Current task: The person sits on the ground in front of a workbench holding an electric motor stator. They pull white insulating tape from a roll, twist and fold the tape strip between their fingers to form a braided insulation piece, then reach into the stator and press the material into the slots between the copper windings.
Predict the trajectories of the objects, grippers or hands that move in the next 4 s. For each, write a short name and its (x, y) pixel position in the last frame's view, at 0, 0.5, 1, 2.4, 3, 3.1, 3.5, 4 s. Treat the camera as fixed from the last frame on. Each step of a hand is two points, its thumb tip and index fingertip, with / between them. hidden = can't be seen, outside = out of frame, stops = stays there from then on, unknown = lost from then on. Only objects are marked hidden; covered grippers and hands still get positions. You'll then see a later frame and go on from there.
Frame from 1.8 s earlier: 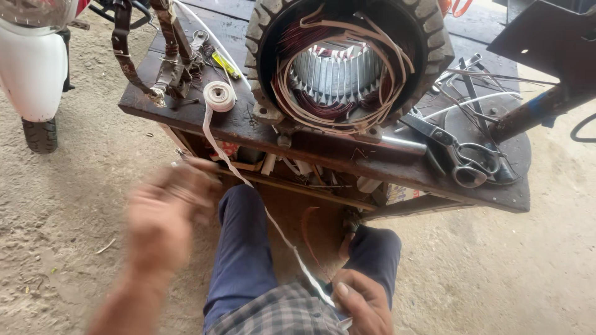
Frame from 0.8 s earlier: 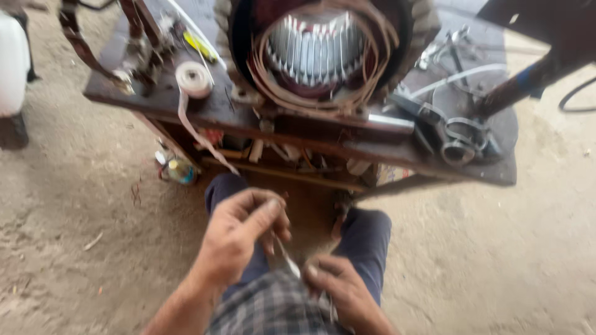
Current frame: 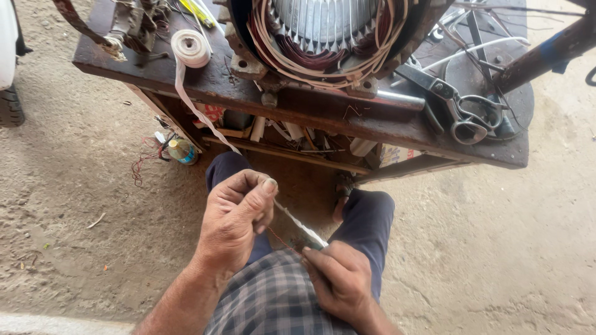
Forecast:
twisted copper wire needle: (281, 239) (287, 186) (332, 188) (317, 188) (308, 196) (295, 194) (295, 181) (293, 158)
white cotton tape strip: (228, 144) (257, 181) (225, 141) (238, 149) (237, 152) (232, 145) (235, 132) (261, 176)
dark metal swivel stand with tray: (557, 48) (557, 48) (557, 48) outside outside outside outside outside
left hand: (267, 184)/(271, 194) (230, 130)/(230, 125) (305, 162)/(305, 151) (274, 198)/(279, 196) (267, 209)/(271, 203) (263, 205)/(264, 200) (267, 180)/(267, 169) (252, 144)/(251, 137)
right hand: (305, 257)/(307, 250) (330, 248)/(325, 243) (376, 214)/(378, 207) outside outside outside (329, 174)/(337, 156) (324, 185)/(324, 171)

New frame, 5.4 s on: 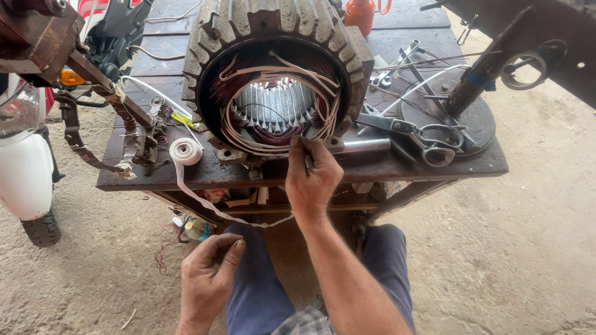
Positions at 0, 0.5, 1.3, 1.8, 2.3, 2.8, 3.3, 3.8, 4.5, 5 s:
twisted copper wire needle: (271, 109) (252, 163) hidden hidden hidden (255, 139) (248, 140) hidden hidden hidden
white cotton tape strip: (228, 217) (217, 205) (210, 209) (213, 201) (215, 190) (213, 184) (211, 185) (212, 188) (206, 189) (208, 196)
left hand: (241, 245)/(240, 241) (247, 252)/(246, 248) (240, 262)/(240, 259) (246, 266)/(247, 265) (257, 262)/(257, 261) (256, 263)/(257, 262) (258, 261)/(259, 261) (260, 261)/(260, 260) (250, 268)/(251, 267) (249, 269)/(250, 265)
right hand: (294, 141)/(294, 145) (247, 183)/(251, 187) (254, 174)/(267, 136) (257, 182)/(273, 145) (255, 180)/(272, 141) (248, 180)/(263, 140) (248, 185)/(260, 143) (254, 184)/(260, 136) (249, 155)/(252, 127) (248, 147)/(244, 124)

